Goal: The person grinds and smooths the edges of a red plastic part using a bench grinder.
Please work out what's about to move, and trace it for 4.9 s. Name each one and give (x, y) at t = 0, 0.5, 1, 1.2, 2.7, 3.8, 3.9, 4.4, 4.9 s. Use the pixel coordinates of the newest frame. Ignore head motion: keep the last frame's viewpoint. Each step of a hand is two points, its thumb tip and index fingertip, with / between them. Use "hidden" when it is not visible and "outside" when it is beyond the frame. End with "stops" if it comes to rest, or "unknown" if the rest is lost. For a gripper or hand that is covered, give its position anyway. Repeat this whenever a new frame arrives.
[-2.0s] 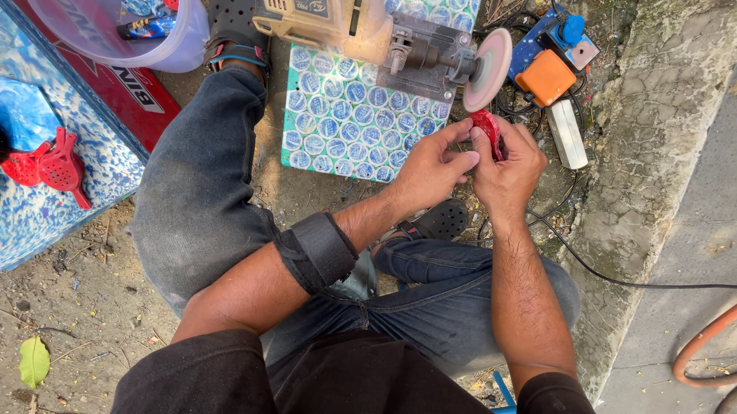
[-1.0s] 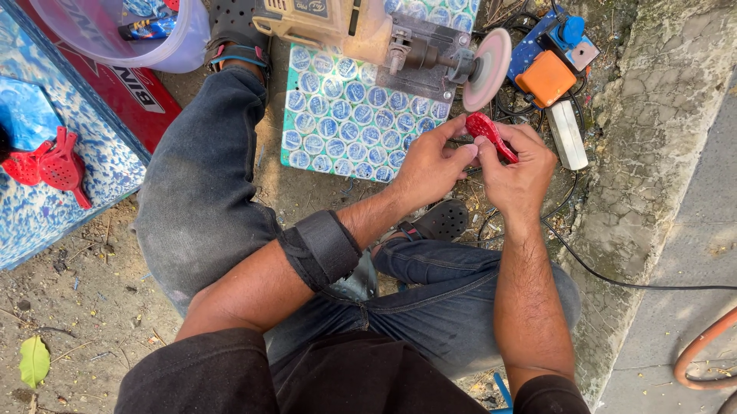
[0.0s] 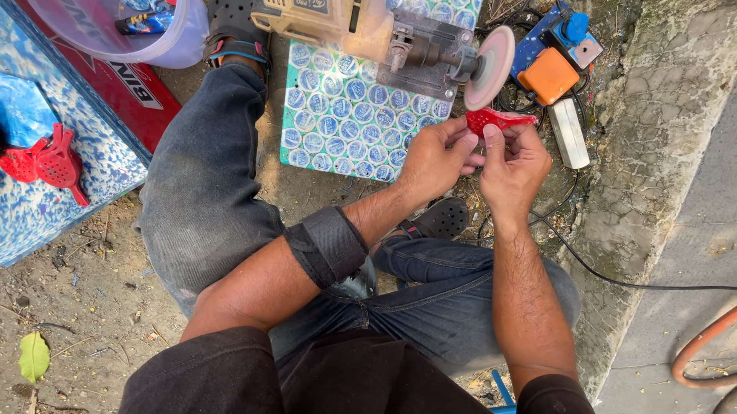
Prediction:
left hand: (472, 137)/(481, 120) (473, 142)/(478, 123) (478, 147)/(473, 116) (480, 148)/(472, 117) (482, 141)/(484, 131) (485, 155)/(479, 115) (486, 155)/(480, 116) (488, 146)/(482, 115) (488, 153)/(476, 116)
right hand: (491, 126)/(495, 123) (486, 125)/(493, 127) (495, 128)/(511, 118) (494, 128)/(512, 118) (493, 143)/(510, 131) (489, 129)/(497, 120) (492, 128)/(496, 119) (482, 129)/(485, 111) (491, 126)/(497, 117)

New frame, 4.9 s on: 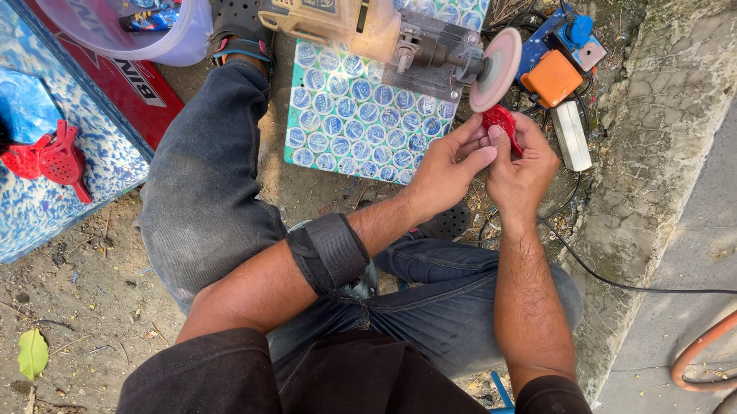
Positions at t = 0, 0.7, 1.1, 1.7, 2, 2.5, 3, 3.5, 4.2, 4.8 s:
red perforated plastic part: (501, 124) (498, 135) (497, 132) (497, 126) (506, 127) (496, 126) (505, 126) (492, 139) (495, 126) (493, 128)
left hand: (491, 152)/(480, 115) (482, 137)/(485, 131) (475, 130)/(483, 121) (475, 137)/(486, 125) (480, 135)/(491, 116) (481, 135)/(491, 127) (485, 137)/(492, 118) (500, 142)/(485, 115) (502, 139)/(486, 113) (500, 129)/(492, 114)
right hand: (495, 125)/(500, 116) (497, 143)/(503, 123) (486, 137)/(499, 128) (488, 130)/(496, 118) (493, 132)/(506, 120) (488, 132)/(495, 120) (493, 130)/(502, 116) (485, 138)/(490, 128) (486, 127)/(501, 126) (494, 126)/(497, 122)

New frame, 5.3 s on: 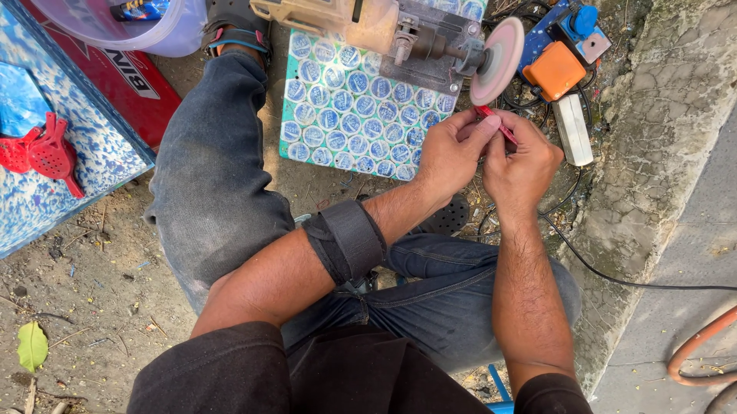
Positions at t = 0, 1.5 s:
left hand: (492, 120)/(493, 112) (506, 129)/(490, 112)

